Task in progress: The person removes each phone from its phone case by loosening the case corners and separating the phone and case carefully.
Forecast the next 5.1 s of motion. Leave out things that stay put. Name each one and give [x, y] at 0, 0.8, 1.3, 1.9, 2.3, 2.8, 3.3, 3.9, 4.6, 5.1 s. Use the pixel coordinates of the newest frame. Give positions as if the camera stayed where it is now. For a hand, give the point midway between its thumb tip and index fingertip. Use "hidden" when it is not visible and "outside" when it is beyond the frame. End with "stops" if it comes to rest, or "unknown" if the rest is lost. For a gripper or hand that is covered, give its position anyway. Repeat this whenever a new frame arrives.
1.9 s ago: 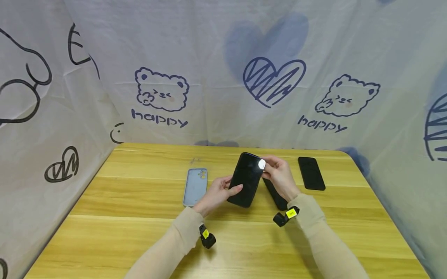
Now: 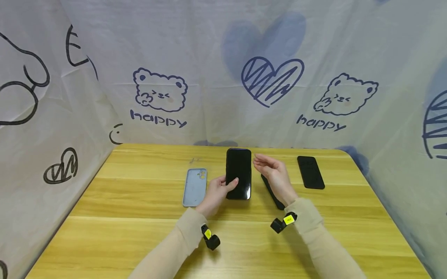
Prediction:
blue-edged smartphone: [238, 174] [232, 162] [233, 166] [233, 164] [237, 164] [234, 166] [234, 166] [233, 164] [237, 163] [240, 164]
black phone case: [238, 174] [232, 163] [233, 167] [233, 164] [237, 164] [234, 167] stops
left hand: [237, 176] [234, 166] stops
right hand: [254, 159] [245, 172] [248, 173] [249, 169] [251, 171] [249, 167] [250, 169] [247, 171] [240, 174] [243, 173]

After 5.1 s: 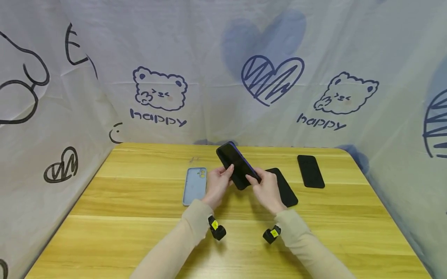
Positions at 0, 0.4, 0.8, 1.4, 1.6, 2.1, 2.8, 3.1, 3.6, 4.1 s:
blue-edged smartphone: [240, 163] [254, 159] [268, 154] [273, 152] [269, 154] [257, 156] [254, 162] [255, 161] [254, 162] [251, 163]
black phone case: [234, 168] [231, 164] [232, 168] [234, 187] [233, 189] [234, 192] [233, 194] stops
left hand: [232, 164] [228, 162] [227, 166] [227, 184] [226, 185] [223, 188] [222, 193] stops
right hand: [243, 172] [256, 168] [268, 162] [270, 160] [266, 160] [257, 160] [252, 164] [253, 164] [258, 164] [257, 161]

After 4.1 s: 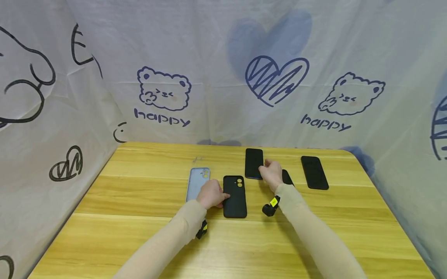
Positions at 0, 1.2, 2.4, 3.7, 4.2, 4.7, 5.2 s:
black phone case: [235, 196] [235, 186] [240, 185] stops
teal-edged smartphone: [288, 178] [288, 178] [288, 186] [286, 195] [286, 196] [286, 197] [280, 198]
black phone case: [288, 178] [288, 178] [288, 187] [287, 196] [287, 197] [286, 198] [280, 199]
left hand: [224, 195] [225, 186] [299, 201] [274, 199] [274, 201] [273, 194] [267, 195]
right hand: [260, 162] [270, 160] [307, 172] [303, 172] stops

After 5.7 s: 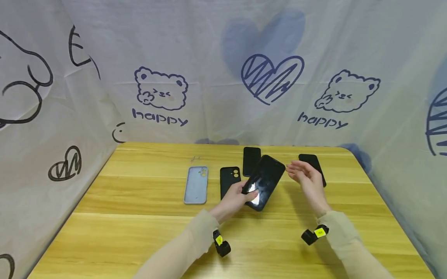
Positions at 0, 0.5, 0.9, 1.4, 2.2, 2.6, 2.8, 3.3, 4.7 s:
teal-edged smartphone: [263, 183] [254, 178] [252, 178] [250, 178] [247, 178] [248, 178] [247, 178] [247, 178] [249, 183]
black phone case: [263, 184] [254, 179] [252, 179] [250, 179] [247, 179] [248, 179] [247, 179] [247, 179] [249, 183]
left hand: [256, 186] [250, 182] [249, 181] [246, 182] [244, 182] [244, 182] [244, 183] [243, 182] [244, 186]
right hand: [287, 163] [273, 153] [264, 158] [262, 161] stops

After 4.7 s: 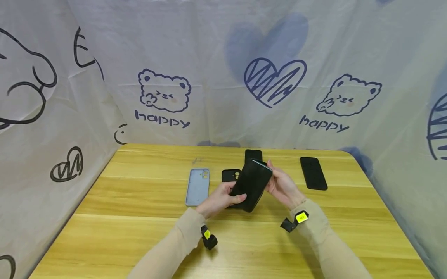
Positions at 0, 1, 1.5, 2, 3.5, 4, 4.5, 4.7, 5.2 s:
teal-edged smartphone: [251, 185] [247, 179] [237, 164] [236, 162] [240, 164] [239, 164] [239, 167] stops
black phone case: [251, 186] [247, 180] [237, 165] [236, 163] [240, 165] [239, 165] [239, 168] stops
left hand: [246, 189] [244, 184] [239, 169] [240, 167] [241, 172] stops
right hand: [263, 162] [257, 158] [257, 167] [251, 169] [256, 171] [253, 170] [253, 172] stops

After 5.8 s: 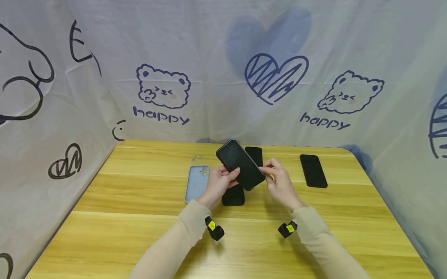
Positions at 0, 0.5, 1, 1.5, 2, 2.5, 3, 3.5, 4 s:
teal-edged smartphone: [240, 164] [239, 161] [242, 162] [247, 163] [269, 157] [287, 157] [293, 155] [294, 156] [292, 159]
black phone case: [240, 166] [237, 164] [238, 165] [240, 166] [244, 171] [264, 194] [282, 194] [282, 200] [281, 200]
left hand: [238, 166] [236, 164] [239, 165] [239, 167] [236, 171] [254, 190] [271, 191] [273, 201] [270, 202]
right hand: [257, 169] [248, 171] [249, 171] [253, 169] [270, 166] [290, 166] stops

